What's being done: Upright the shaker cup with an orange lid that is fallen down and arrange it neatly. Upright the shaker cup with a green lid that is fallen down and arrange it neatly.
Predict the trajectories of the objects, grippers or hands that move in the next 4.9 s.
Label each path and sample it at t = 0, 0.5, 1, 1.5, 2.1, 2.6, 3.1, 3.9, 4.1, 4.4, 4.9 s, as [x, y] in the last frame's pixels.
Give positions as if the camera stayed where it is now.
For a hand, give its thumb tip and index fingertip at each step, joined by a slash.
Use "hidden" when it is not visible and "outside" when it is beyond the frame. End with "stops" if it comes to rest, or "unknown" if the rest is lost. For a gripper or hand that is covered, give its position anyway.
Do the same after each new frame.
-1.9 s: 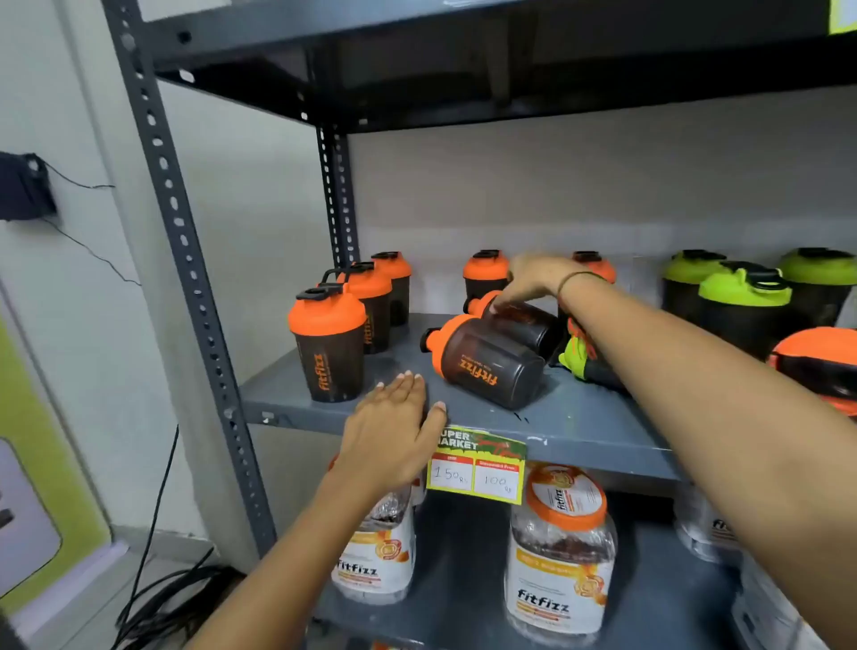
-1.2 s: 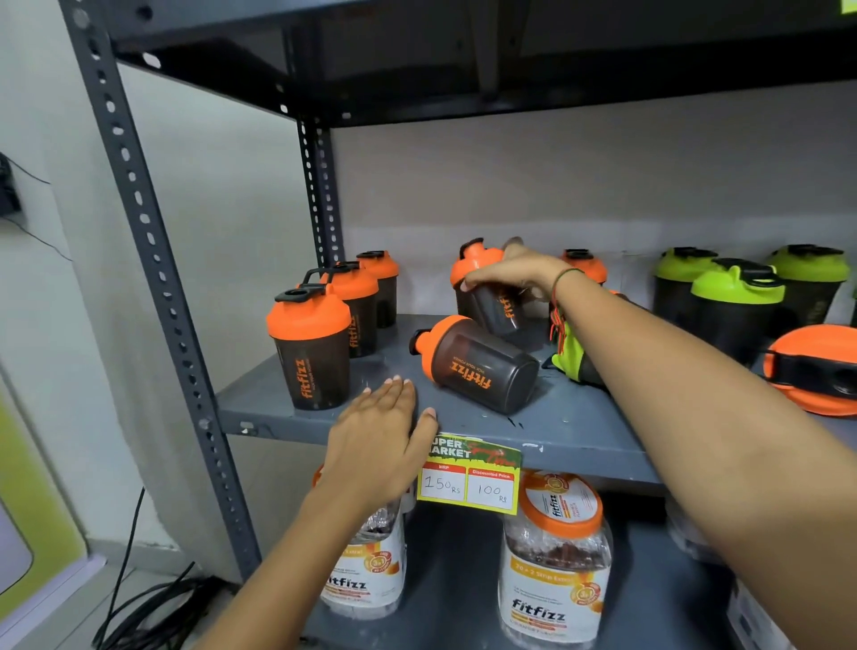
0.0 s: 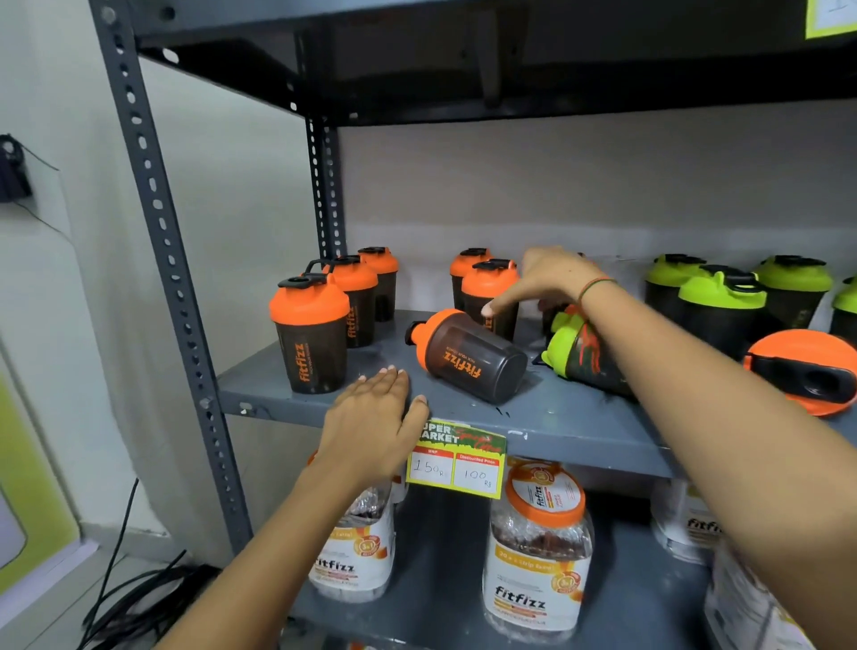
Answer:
orange-lidded shaker cup: [469, 355] [469, 356] [465, 331] [454, 332] [452, 344] stops
orange-lidded shaker cup: hidden [612, 306] [612, 306] [612, 306] [612, 306] [612, 306] [606, 307] [604, 286] [593, 297] [593, 301] [598, 309]
green-lidded shaker cup: [587, 354] [587, 354] [587, 354] [587, 354] [587, 354] [587, 354] [587, 354] [587, 354] [587, 354] [587, 354] [602, 373]
right hand: [482, 311]/[529, 292] [421, 354]/[473, 333] [432, 337]/[461, 302] [429, 335]/[474, 278] [478, 328]/[507, 238] [575, 292]/[603, 275] [582, 321]/[606, 315] [580, 281]/[592, 265] [572, 300]/[585, 282] [575, 306]/[604, 280] [547, 390]/[577, 325]

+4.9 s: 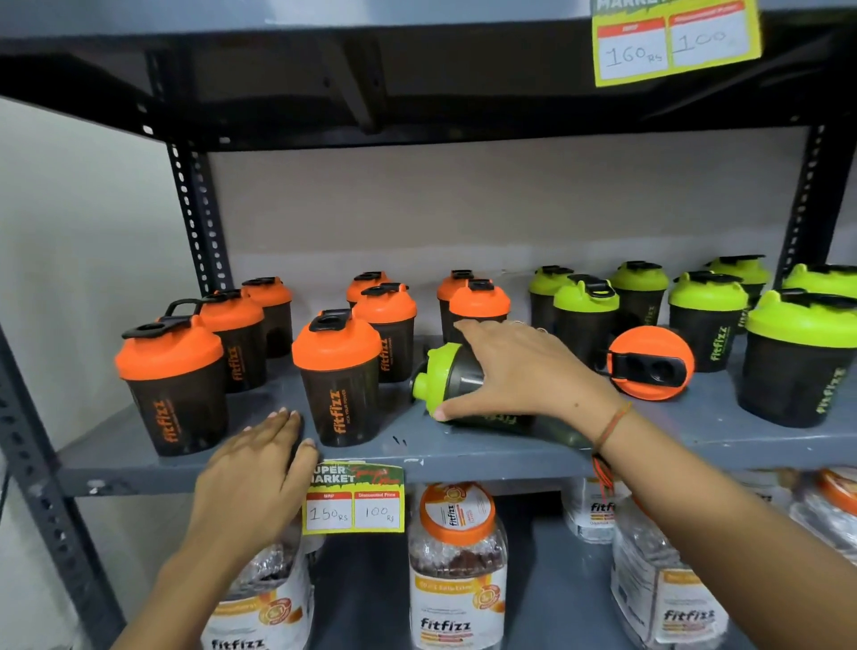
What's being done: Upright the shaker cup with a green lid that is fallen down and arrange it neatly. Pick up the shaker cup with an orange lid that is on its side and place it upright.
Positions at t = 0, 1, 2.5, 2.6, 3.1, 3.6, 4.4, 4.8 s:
green-lidded shaker cup: [485, 389] [588, 357] [584, 368] stops
orange-lidded shaker cup: [649, 362] [649, 362] [639, 369] [640, 368] [670, 304] [549, 217] [478, 368] [485, 373]
right hand: [433, 414]/[461, 343] [557, 349]/[597, 313] [668, 406]/[611, 336] [668, 404]/[615, 331] [651, 311]/[661, 273] [527, 180]/[542, 162] [436, 332]/[478, 294] [446, 330]/[486, 307]

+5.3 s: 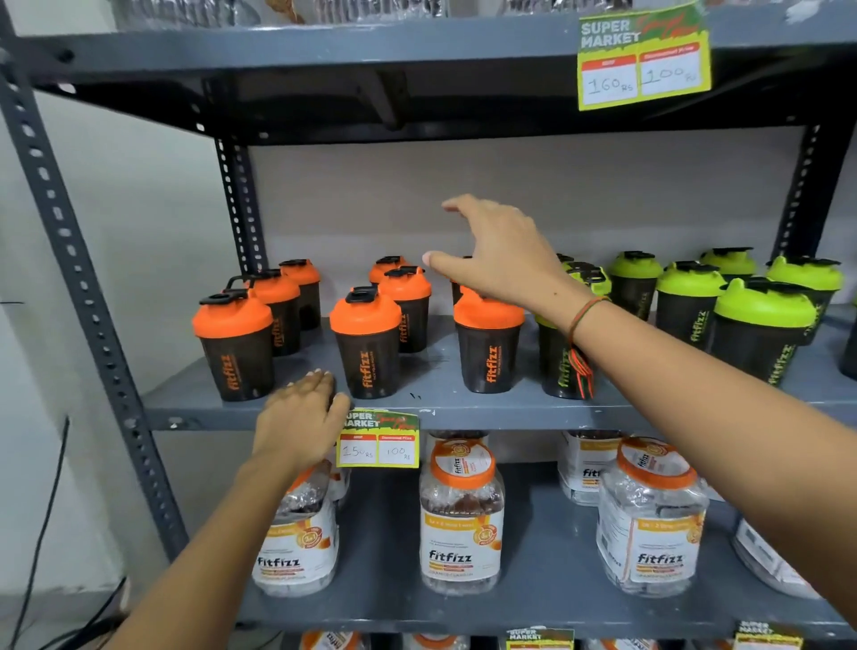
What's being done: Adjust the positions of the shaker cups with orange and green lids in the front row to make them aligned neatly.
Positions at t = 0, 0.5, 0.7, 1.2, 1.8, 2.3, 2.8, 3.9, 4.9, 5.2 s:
orange-lidded shaker cup: [406, 307] [406, 307] [406, 307] [406, 307] [406, 307] [406, 307] [406, 307] [383, 291] stops
left hand: [338, 392]/[327, 375] [244, 355]/[173, 347] [251, 370]/[174, 349] [260, 378]/[229, 372] [223, 373]/[209, 348] [332, 385]/[328, 362] stops
right hand: [427, 250]/[447, 202] [331, 361]/[400, 293] [331, 374]/[397, 324] [326, 376]/[386, 351] [323, 372]/[405, 309] [390, 307]/[410, 273] [371, 250]/[402, 250] [372, 291]/[372, 268] [483, 296]/[483, 261] [478, 297]/[472, 265]

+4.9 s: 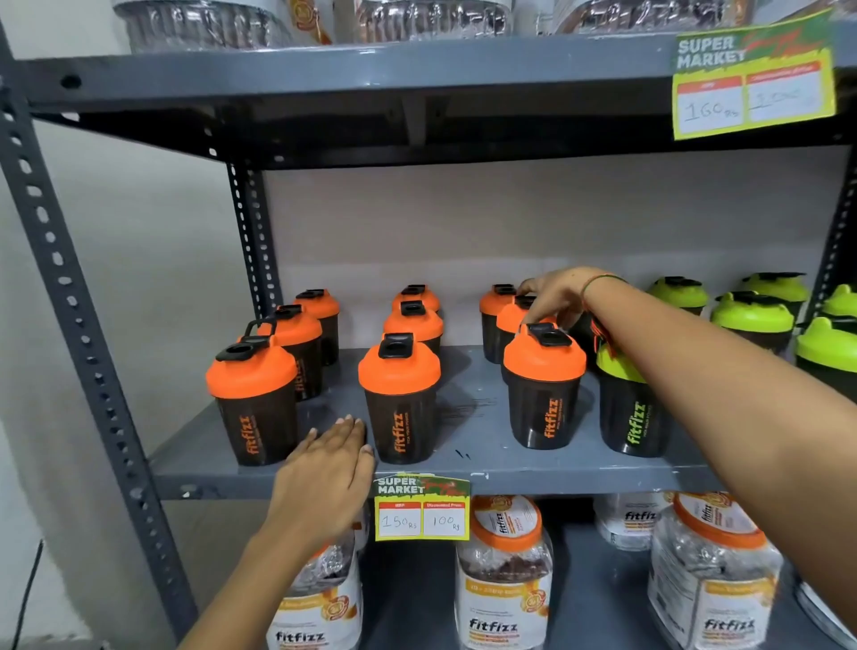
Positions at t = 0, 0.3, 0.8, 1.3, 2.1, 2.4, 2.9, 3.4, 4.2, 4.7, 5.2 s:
orange-lidded shaker cup: [522, 322] [509, 330] stops
green-lidded shaker cup: [635, 399] [635, 399] [635, 399] [635, 399] [635, 399] [635, 399] [635, 399] [635, 399] [691, 381] [706, 380] [710, 384]
green-lidded shaker cup: [830, 351] [830, 351] [830, 351] [830, 351] [830, 351] [830, 351] [830, 351] [830, 351] [850, 381] stops
left hand: [366, 445]/[361, 414] [366, 446]/[362, 415] [365, 449]/[361, 419] [365, 447]/[358, 420] [363, 446]/[357, 421] [360, 443]/[353, 419] [525, 400]/[476, 337] [694, 433]/[588, 374] [756, 406]/[666, 397] [774, 404]/[672, 398] [788, 411]/[671, 396]
right hand: [524, 332]/[518, 292] [519, 334]/[507, 296] [504, 324]/[501, 270] [550, 391]/[523, 314] [524, 401]/[519, 319] [508, 349]/[530, 278] [716, 239]/[708, 230] outside [829, 416]/[852, 398] stops

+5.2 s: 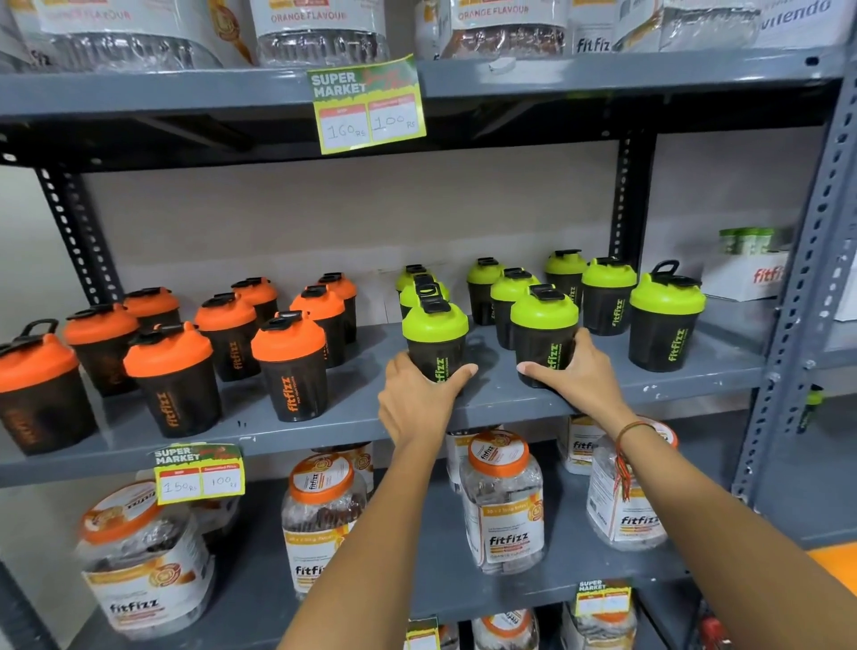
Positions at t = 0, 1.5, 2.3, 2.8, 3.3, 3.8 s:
green-lidded shaker cup: [664, 322] [665, 322] [679, 304] stops
left hand: [476, 361]/[416, 359] [582, 365]/[528, 364] [462, 389]/[452, 382] [393, 390]/[374, 370] stops
right hand: [520, 365]/[558, 346] [646, 356]/[675, 341] [669, 235]/[688, 211] [526, 244]/[532, 226] [507, 295]/[507, 262] [502, 298]/[500, 266]

